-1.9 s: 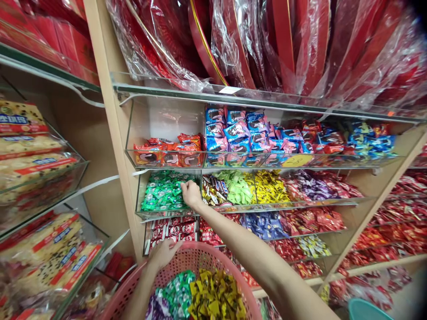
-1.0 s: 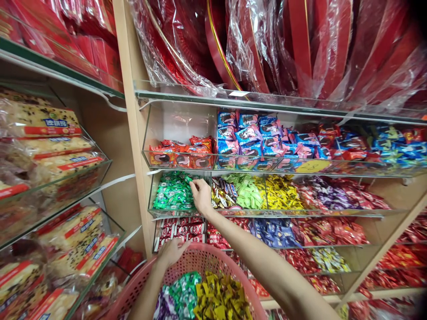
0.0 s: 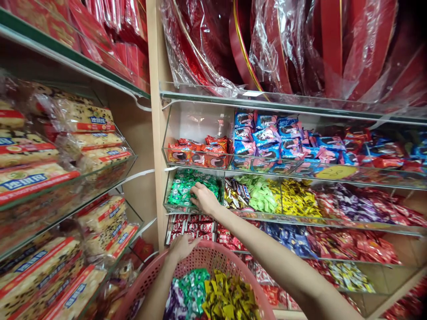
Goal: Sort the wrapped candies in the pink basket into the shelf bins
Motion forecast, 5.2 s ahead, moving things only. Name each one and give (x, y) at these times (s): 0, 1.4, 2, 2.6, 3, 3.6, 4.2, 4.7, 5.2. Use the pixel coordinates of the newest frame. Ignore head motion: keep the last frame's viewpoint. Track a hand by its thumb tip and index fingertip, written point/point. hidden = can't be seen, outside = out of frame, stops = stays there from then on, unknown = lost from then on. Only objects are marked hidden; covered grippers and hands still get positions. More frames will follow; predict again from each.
pink plastic basket: (197, 288) (197, 292) (197, 287) (198, 278) (199, 280) (198, 283) (196, 288) (193, 289) (189, 304)
green wrapped candy: hidden hidden hidden hidden (203, 180) (205, 181) (200, 259) hidden hidden
right hand: (192, 198)/(190, 194) (200, 249)/(198, 253) (191, 198)/(180, 197) (193, 185)/(190, 185) (203, 181)/(203, 182) (204, 180)/(203, 181) (201, 259)/(202, 264) (223, 272)/(217, 261) (256, 304)/(246, 294)

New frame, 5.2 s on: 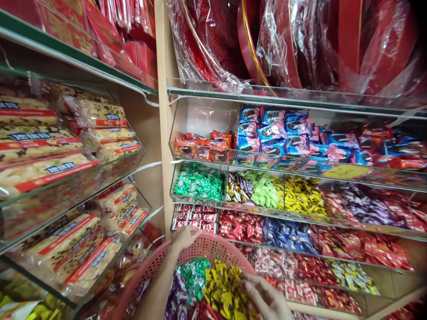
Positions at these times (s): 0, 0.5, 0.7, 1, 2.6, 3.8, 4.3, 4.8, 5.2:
pink plastic basket: (190, 281) (198, 279) (198, 281) (195, 277) (193, 283) (196, 271) (194, 274) (193, 277) (196, 275)
green wrapped candy: hidden hidden hidden hidden hidden hidden (210, 180) (199, 238) hidden

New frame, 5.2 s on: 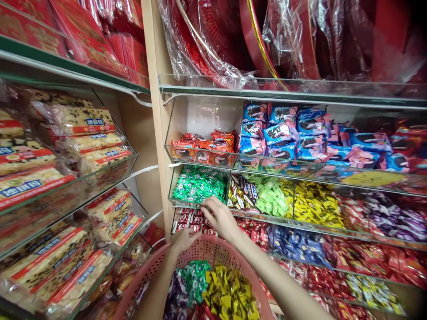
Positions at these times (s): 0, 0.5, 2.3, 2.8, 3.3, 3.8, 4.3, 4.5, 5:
pink plastic basket: (195, 283) (195, 280) (192, 293) (192, 291) (194, 281) (195, 271) (196, 269) (195, 270) (195, 272)
right hand: (204, 209)/(200, 207) (201, 193)/(202, 194) (215, 248)/(210, 249) (210, 262)/(203, 255) (203, 232)/(196, 232) (201, 173)/(203, 167) (198, 174)/(200, 172) (198, 179)/(200, 176) (202, 181)/(201, 178)

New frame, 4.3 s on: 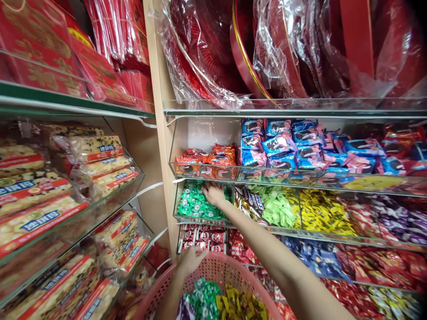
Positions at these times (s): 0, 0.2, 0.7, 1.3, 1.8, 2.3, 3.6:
pink plastic basket: (207, 293) (206, 295) (205, 298) (206, 305) (206, 306) (206, 313) (206, 307)
green wrapped candy: hidden hidden hidden hidden (216, 192) (213, 228) hidden
right hand: (202, 188)/(204, 185) (202, 193)/(204, 190) (207, 195)/(205, 192) (207, 196)/(206, 191) (208, 195)/(203, 190) (213, 221)/(209, 217) (206, 202)/(204, 199)

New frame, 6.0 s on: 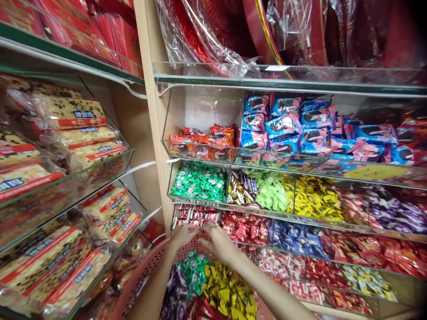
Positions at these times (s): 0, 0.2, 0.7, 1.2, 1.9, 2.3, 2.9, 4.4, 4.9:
pink plastic basket: (193, 279) (194, 278) (194, 273) (194, 277) (191, 282) (193, 279) (194, 270) (193, 276) (191, 276)
green wrapped candy: hidden hidden (207, 183) (204, 196) (201, 244) hidden hidden hidden hidden
right hand: (202, 235)/(198, 230) (204, 204)/(204, 200) (206, 186)/(209, 181) (203, 203)/(199, 186) (204, 253)/(198, 235) (199, 231)/(193, 214) (196, 189)/(191, 189) (223, 232)/(220, 235) (207, 250)/(205, 240)

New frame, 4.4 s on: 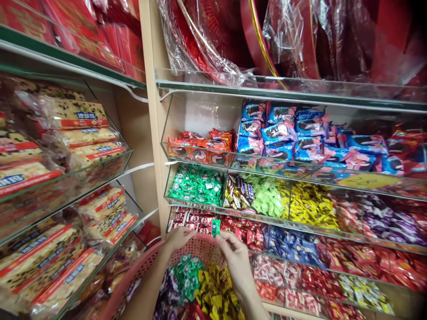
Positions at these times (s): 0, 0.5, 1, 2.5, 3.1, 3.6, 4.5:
green wrapped candy: hidden hidden hidden (212, 187) (195, 235) (192, 252) hidden
right hand: (217, 236)/(215, 239) (201, 254)/(200, 244) (210, 207)/(205, 204) (204, 186)/(205, 187) (194, 225)/(191, 227) (195, 244)/(186, 248) (203, 189)/(201, 191)

